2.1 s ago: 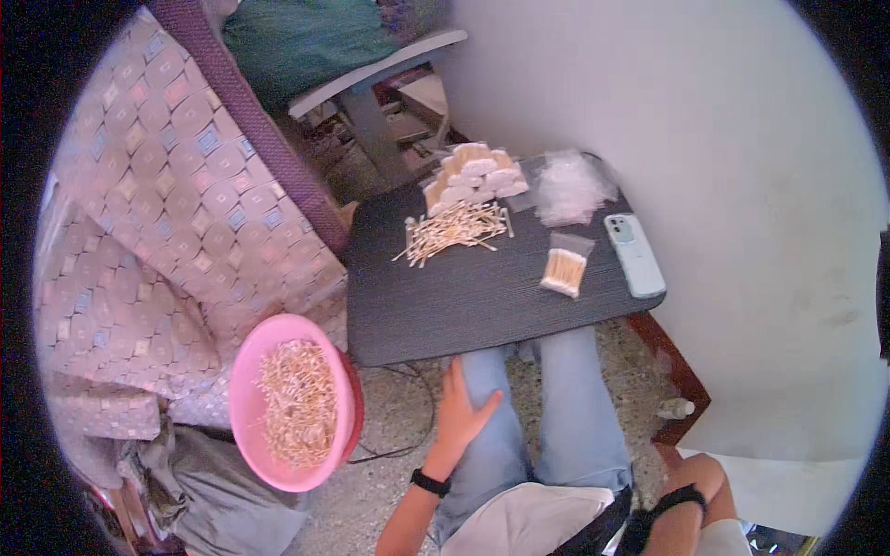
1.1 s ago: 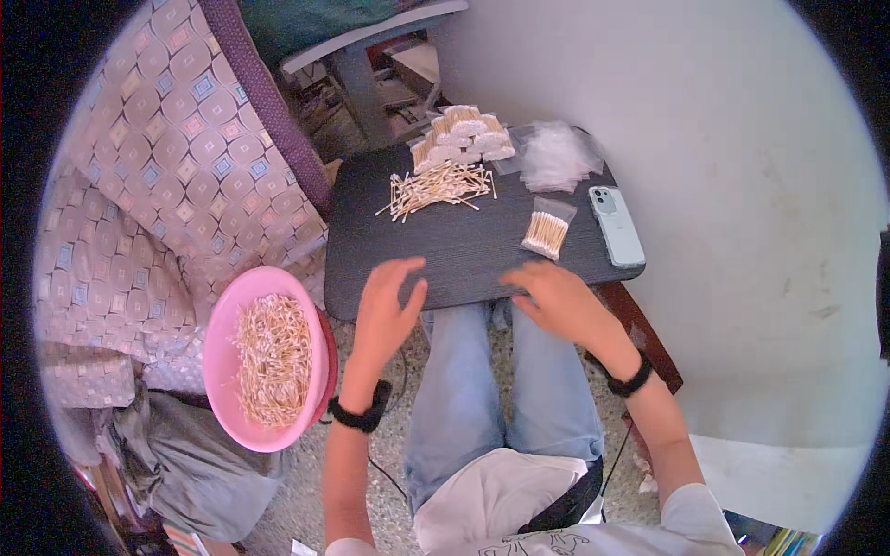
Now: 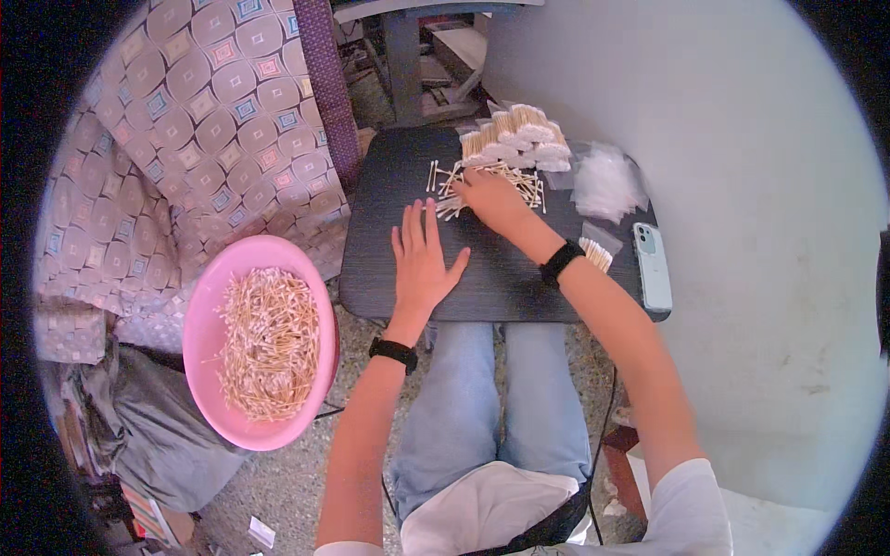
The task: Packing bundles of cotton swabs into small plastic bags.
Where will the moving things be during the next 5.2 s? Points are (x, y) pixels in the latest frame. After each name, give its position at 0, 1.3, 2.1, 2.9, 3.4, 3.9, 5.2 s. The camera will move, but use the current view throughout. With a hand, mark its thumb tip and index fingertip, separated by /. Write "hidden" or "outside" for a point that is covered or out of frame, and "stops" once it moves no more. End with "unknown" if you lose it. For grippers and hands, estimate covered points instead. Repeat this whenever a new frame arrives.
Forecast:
bunch of wooden cotton swabs: (469, 193) (484, 258) (491, 253) (488, 252) (498, 250) (497, 266) (516, 266)
left hand: (465, 249)/(430, 201) (477, 273)/(471, 225) (475, 269)/(467, 232) (463, 256)/(455, 232) (451, 247)/(444, 235) (461, 254)/(454, 225) (503, 286)/(497, 234)
right hand: (469, 198)/(460, 186) (486, 272)/(480, 237) (479, 272)/(499, 217) (486, 263)/(482, 234) (500, 258)/(502, 240) (500, 269)/(494, 250) (506, 264)/(516, 224)

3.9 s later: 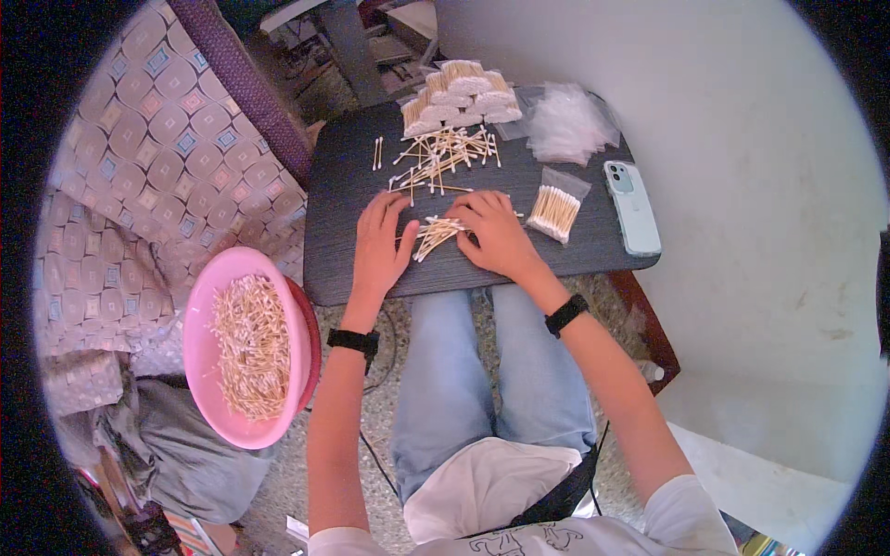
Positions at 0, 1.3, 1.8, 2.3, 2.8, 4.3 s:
bunch of wooden cotton swabs: (438, 234) (459, 225) (461, 230) (459, 233) stops
left hand: (417, 227)/(405, 199) (469, 252)/(452, 199) (471, 246)/(458, 201) (458, 238)/(447, 208) (450, 255)/(458, 203) (453, 243)/(450, 215)
right hand: (460, 235)/(451, 216) (465, 228)/(467, 184) (479, 233)/(468, 197) (479, 233)/(465, 208) (479, 230)/(465, 212) (451, 252)/(450, 217)

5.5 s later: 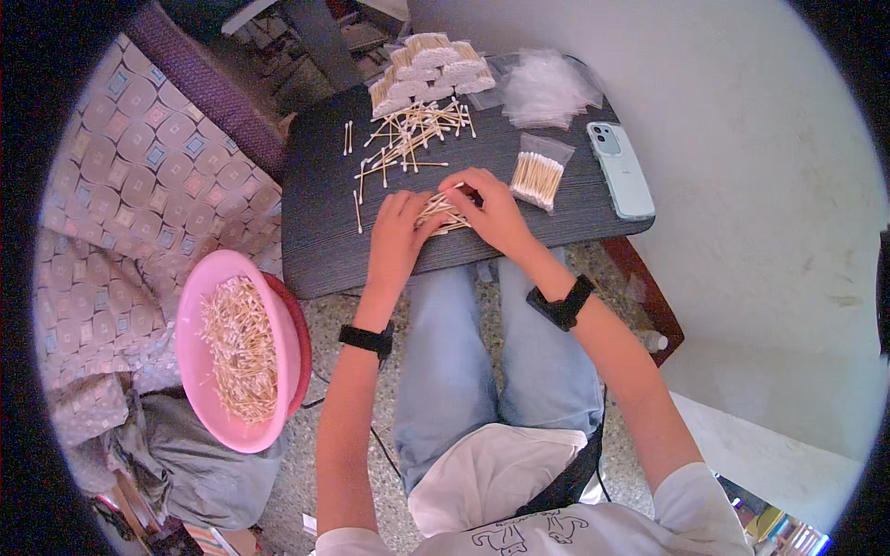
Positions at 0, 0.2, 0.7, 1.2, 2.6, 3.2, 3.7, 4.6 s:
left hand: (443, 218)/(430, 196) (441, 215)/(430, 197) (430, 206)/(428, 187) (434, 213)/(434, 191) (423, 220)/(426, 178) (427, 229)/(425, 189) (436, 210)/(427, 178) (432, 207)/(428, 196)

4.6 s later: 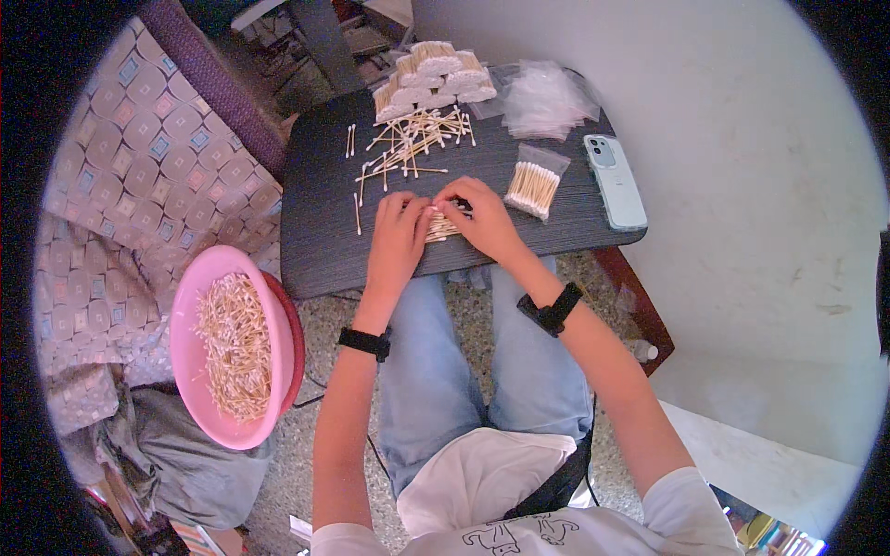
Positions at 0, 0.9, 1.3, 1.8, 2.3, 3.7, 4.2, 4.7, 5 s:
left hand: (428, 213)/(424, 203) (431, 212)/(428, 193) (426, 208)/(426, 191) (427, 218)/(421, 186) (439, 234)/(420, 185) (441, 222)/(435, 190) (447, 230)/(441, 191) (441, 210)/(433, 190) (439, 206)/(430, 194)
right hand: (436, 207)/(438, 201) (437, 231)/(437, 189) (434, 223)/(429, 184) (434, 218)/(433, 172) (434, 221)/(428, 182) (461, 250)/(452, 201) (461, 226)/(445, 194) (451, 211)/(446, 197) (447, 206)/(445, 193)

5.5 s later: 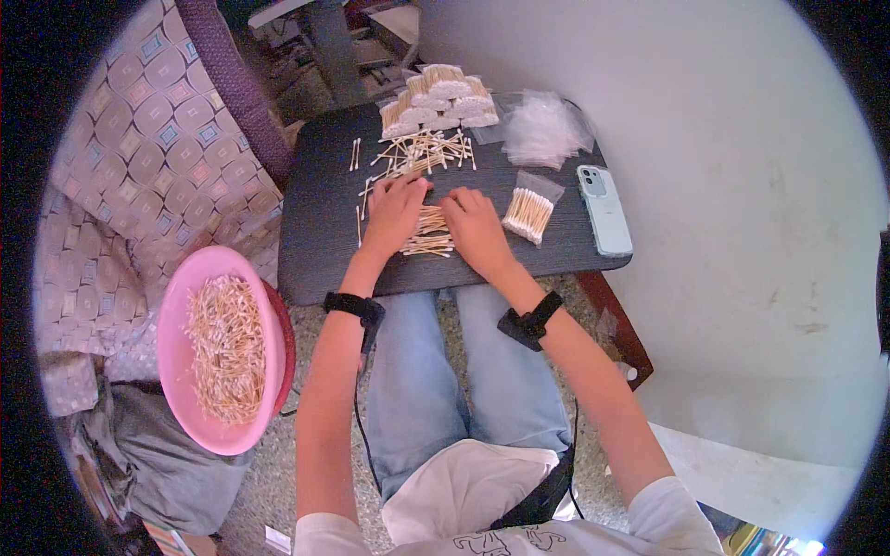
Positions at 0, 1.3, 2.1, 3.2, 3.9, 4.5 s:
left hand: (421, 188)/(426, 186) (427, 217)/(424, 200) (424, 209)/(423, 190) (416, 206)/(415, 197) (433, 219)/(430, 195) (434, 221)/(433, 199)

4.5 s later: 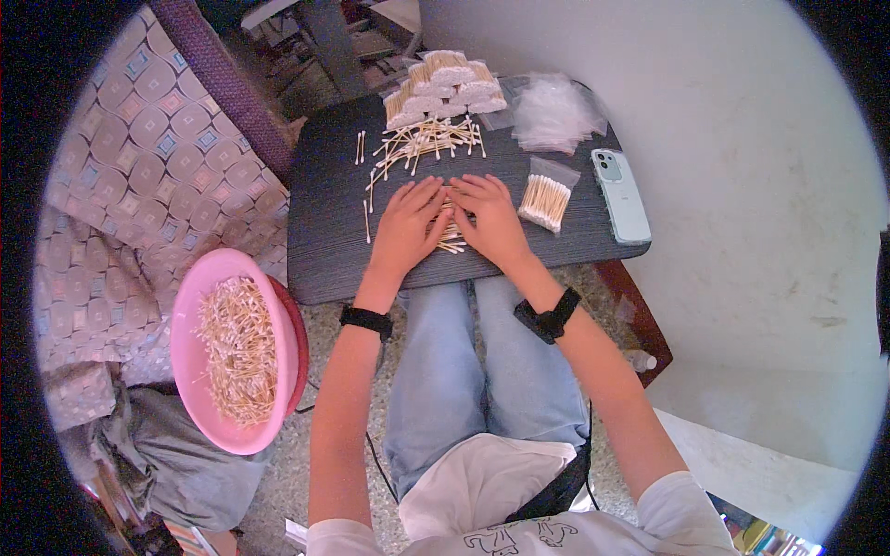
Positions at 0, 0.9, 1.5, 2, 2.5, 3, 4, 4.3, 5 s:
left hand: (445, 212)/(443, 189) (436, 200)/(432, 184) (426, 198)/(425, 187) (438, 207)/(435, 186) (435, 224)/(431, 195) (441, 222)/(431, 187) (426, 218)/(421, 193) (427, 218)/(421, 197) (433, 222)/(427, 195)
right hand: (456, 207)/(450, 191) (461, 195)/(458, 186) (460, 195)/(462, 188) (454, 200)/(451, 183) (452, 226)/(443, 201) (458, 206)/(447, 186) (462, 195)/(456, 189) (462, 196)/(454, 190) (476, 194)/(458, 182)

